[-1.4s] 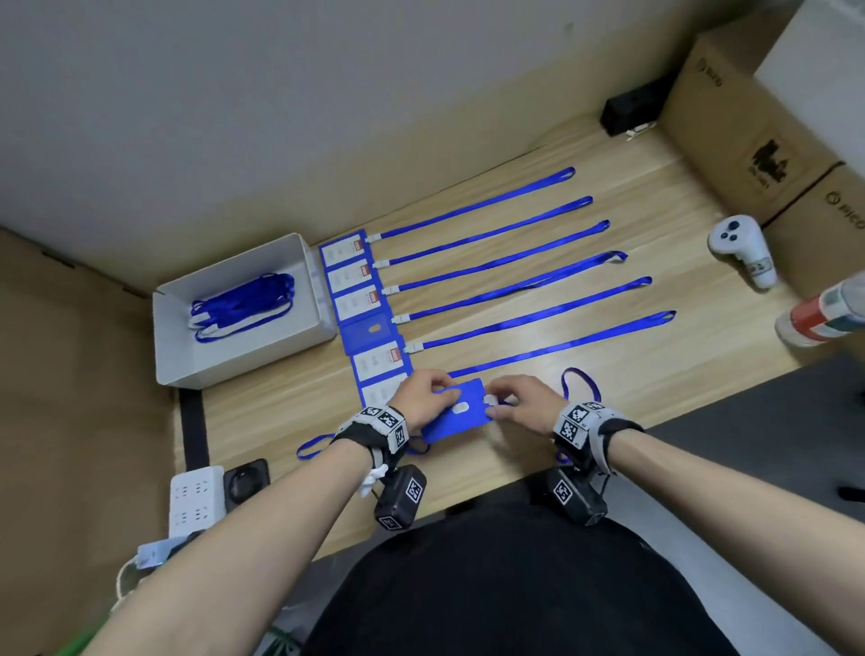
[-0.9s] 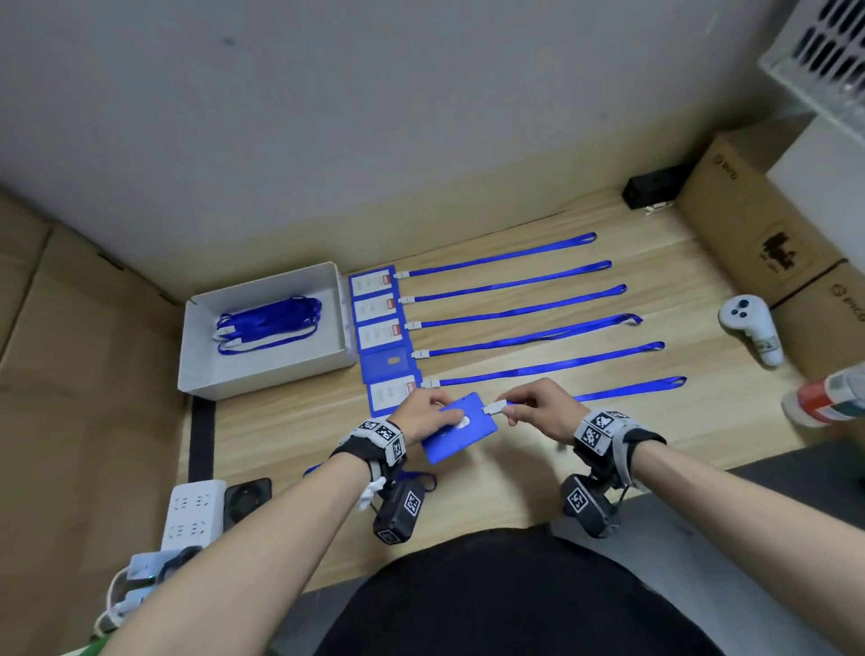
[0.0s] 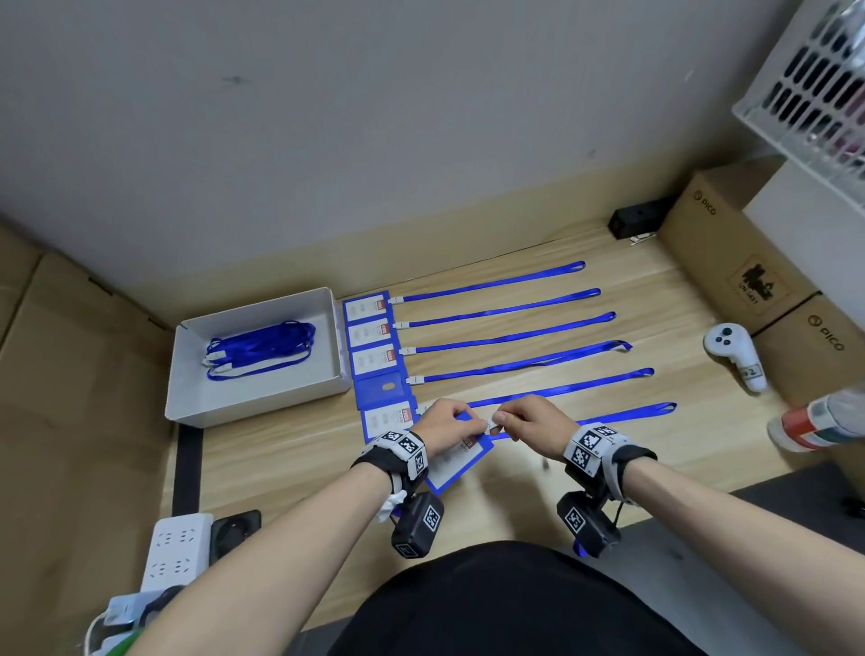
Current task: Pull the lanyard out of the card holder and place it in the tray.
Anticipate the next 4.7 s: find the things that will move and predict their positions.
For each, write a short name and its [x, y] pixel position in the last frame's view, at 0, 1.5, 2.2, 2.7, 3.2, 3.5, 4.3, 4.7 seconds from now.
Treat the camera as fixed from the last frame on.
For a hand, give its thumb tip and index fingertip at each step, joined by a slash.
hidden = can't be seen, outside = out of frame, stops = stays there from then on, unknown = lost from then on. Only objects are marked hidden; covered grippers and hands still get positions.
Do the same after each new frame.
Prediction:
blue card holder: [458, 457] [491, 462] [484, 490] stops
blue lanyard: [497, 431] [583, 497] [575, 492] [481, 392] [480, 404] [555, 460] [568, 481] [533, 463]
left hand: [488, 422]/[482, 432] [493, 442]/[494, 441] [508, 429]/[513, 440] [445, 385]/[453, 398] [419, 390]/[426, 403] [495, 438]/[499, 451] [529, 480]/[527, 471] [479, 453]/[479, 454]
right hand: [496, 414]/[501, 437] [521, 440]/[549, 462] [530, 433]/[527, 455] [491, 393]/[504, 411] [497, 406]/[509, 410] [574, 434]/[578, 461] [597, 464]/[606, 479] [552, 449]/[573, 469]

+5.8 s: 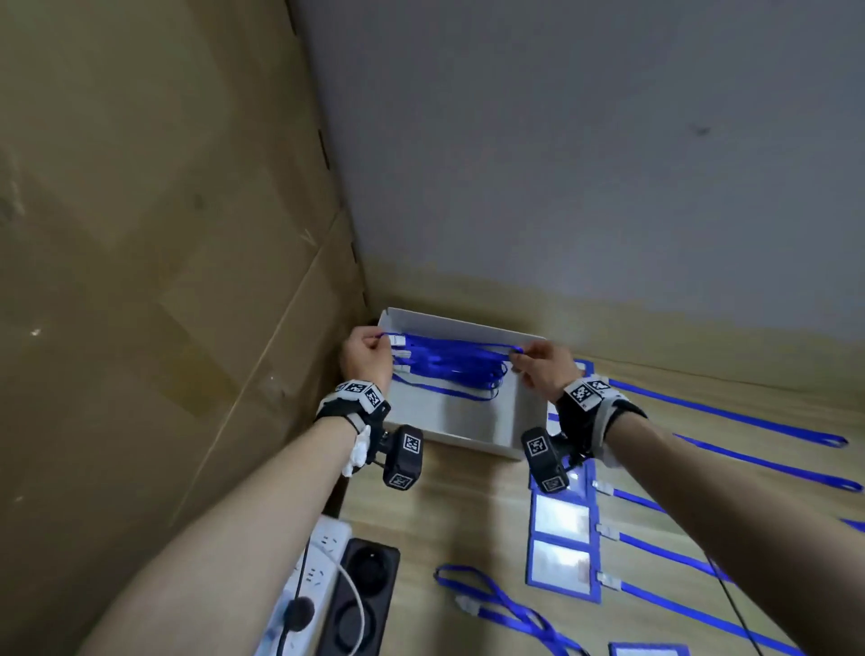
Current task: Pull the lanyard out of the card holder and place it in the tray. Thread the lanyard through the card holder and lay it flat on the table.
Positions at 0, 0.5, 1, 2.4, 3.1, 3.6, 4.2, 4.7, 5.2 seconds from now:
blue card holder: [649, 651] [649, 651] [649, 651] [649, 651] [649, 651] [649, 651] [649, 651] outside outside
blue lanyard: [508, 610] [508, 610] [508, 610] [676, 583] outside outside outside outside outside
left hand: [382, 341]/[383, 332] [419, 362]/[414, 342] [513, 514]/[514, 518] [579, 539]/[576, 539] [721, 610]/[724, 607] [796, 648]/[792, 649] outside/[759, 628] outside/[673, 648] outside
right hand: [516, 360]/[514, 364] [548, 405]/[538, 395] [542, 540]/[539, 546] [771, 629]/outside outside outside outside outside outside

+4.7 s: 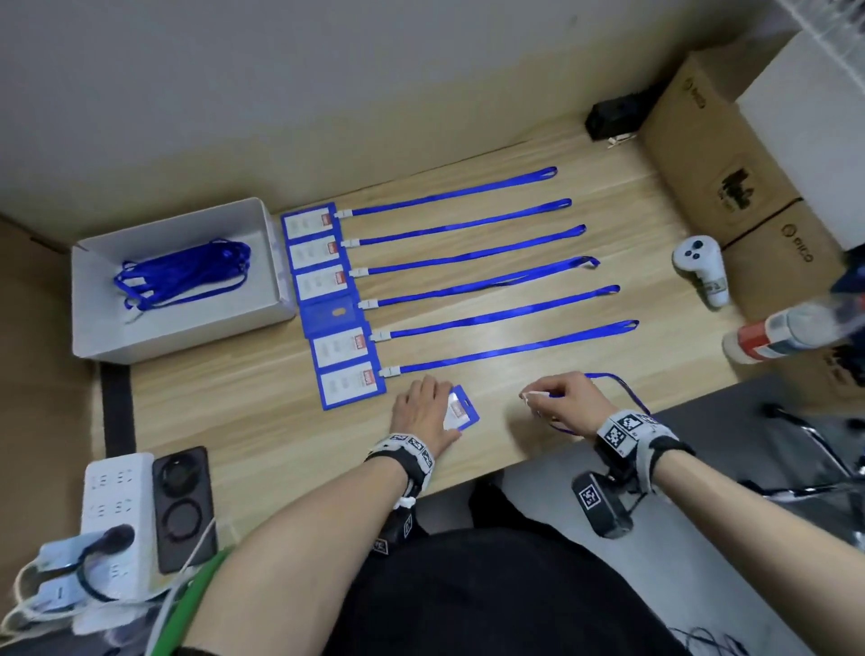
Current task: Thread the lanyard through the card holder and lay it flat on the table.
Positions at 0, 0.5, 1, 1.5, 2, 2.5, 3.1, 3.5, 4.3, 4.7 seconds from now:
blue card holder: [456, 410] [443, 411] [423, 407] [406, 391] [372, 425] [362, 416] [369, 424] [364, 417] [374, 406] [362, 418]
blue lanyard: [605, 377] [538, 410] [517, 405] [599, 375] [550, 380] [549, 383] [534, 387] [543, 385] [522, 388] [571, 388]
left hand: [459, 432]/[447, 390] [452, 404]/[447, 399] [431, 400]/[425, 398] [415, 377]/[413, 365] [380, 415]/[371, 406] [370, 404]/[360, 392] [359, 440]/[368, 412] [366, 451]/[374, 420] [386, 417]/[375, 426] [459, 424]/[468, 384]
right hand: [525, 397]/[524, 405] [473, 384]/[471, 385] [449, 393]/[442, 394] [428, 382]/[432, 387] [400, 410]/[404, 420] [391, 400]/[391, 411] [407, 419]/[399, 418] [427, 396]/[425, 406] [490, 386]/[501, 391] [494, 386]/[504, 391]

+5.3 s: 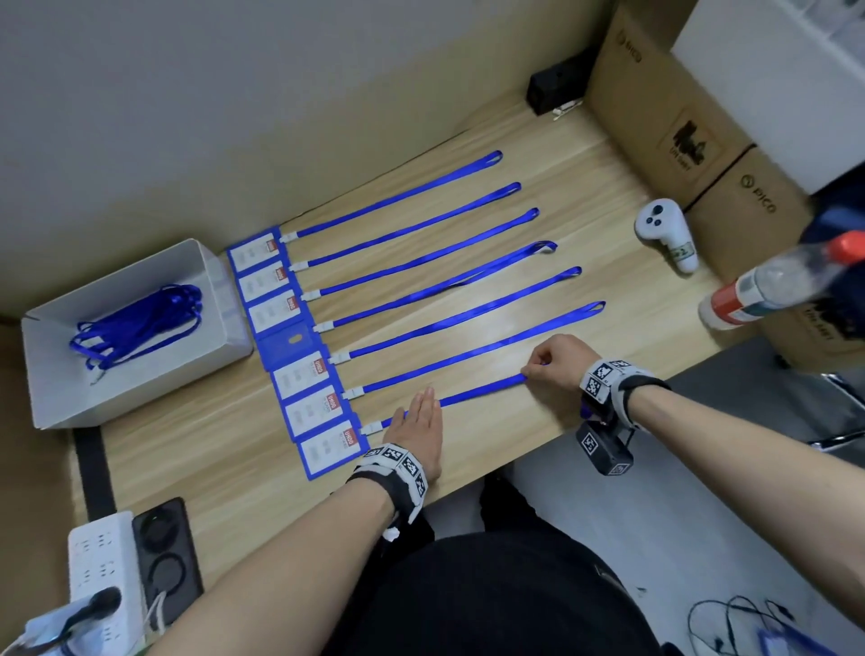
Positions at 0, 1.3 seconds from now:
left hand: [424, 459]/[434, 398] [450, 425]/[443, 392]
right hand: [523, 370]/[536, 379] [589, 333]/[599, 324]

